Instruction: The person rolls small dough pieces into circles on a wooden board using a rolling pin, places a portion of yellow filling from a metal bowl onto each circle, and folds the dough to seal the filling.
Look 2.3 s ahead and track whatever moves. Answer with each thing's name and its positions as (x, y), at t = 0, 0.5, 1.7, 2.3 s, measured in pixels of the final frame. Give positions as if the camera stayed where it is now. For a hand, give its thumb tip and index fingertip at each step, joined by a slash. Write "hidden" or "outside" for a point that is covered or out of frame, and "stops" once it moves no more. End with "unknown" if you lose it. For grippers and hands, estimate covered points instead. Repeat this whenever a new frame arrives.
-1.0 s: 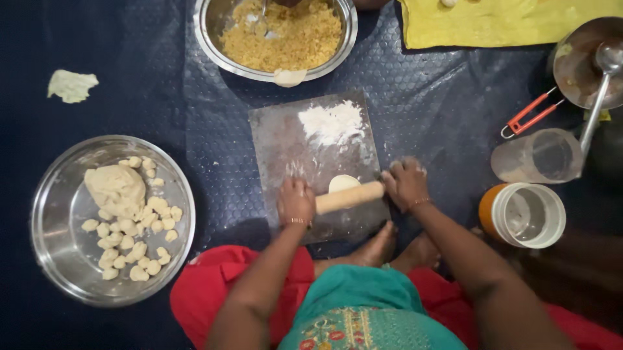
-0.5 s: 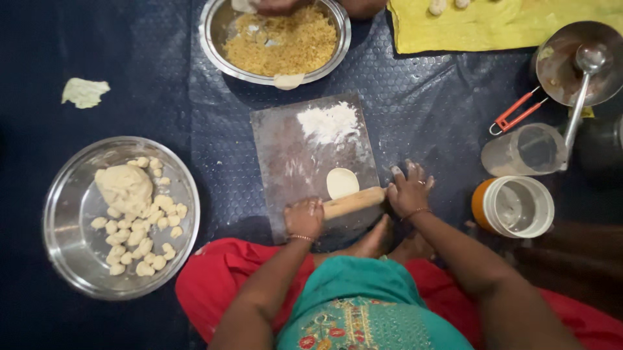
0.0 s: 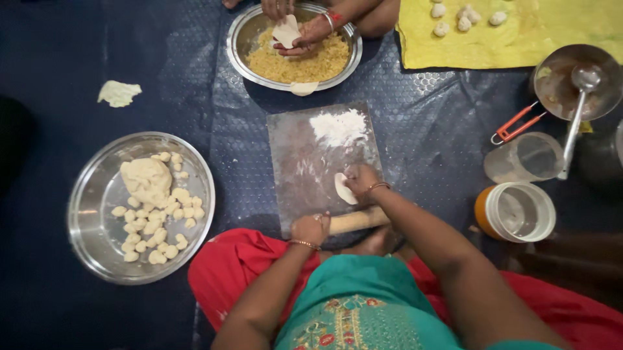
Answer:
wooden rolling pin: (354, 222) (352, 201) (349, 219) (348, 219)
small flat dough circle: (345, 189) (341, 188) (341, 186) (333, 77)
left hand: (326, 213)/(319, 222) (316, 193)/(312, 191) (315, 209)/(309, 218) (315, 208)/(308, 217)
right hand: (345, 181)/(352, 179) (383, 185)/(393, 185) (345, 176)/(346, 171) (339, 98)/(336, 92)

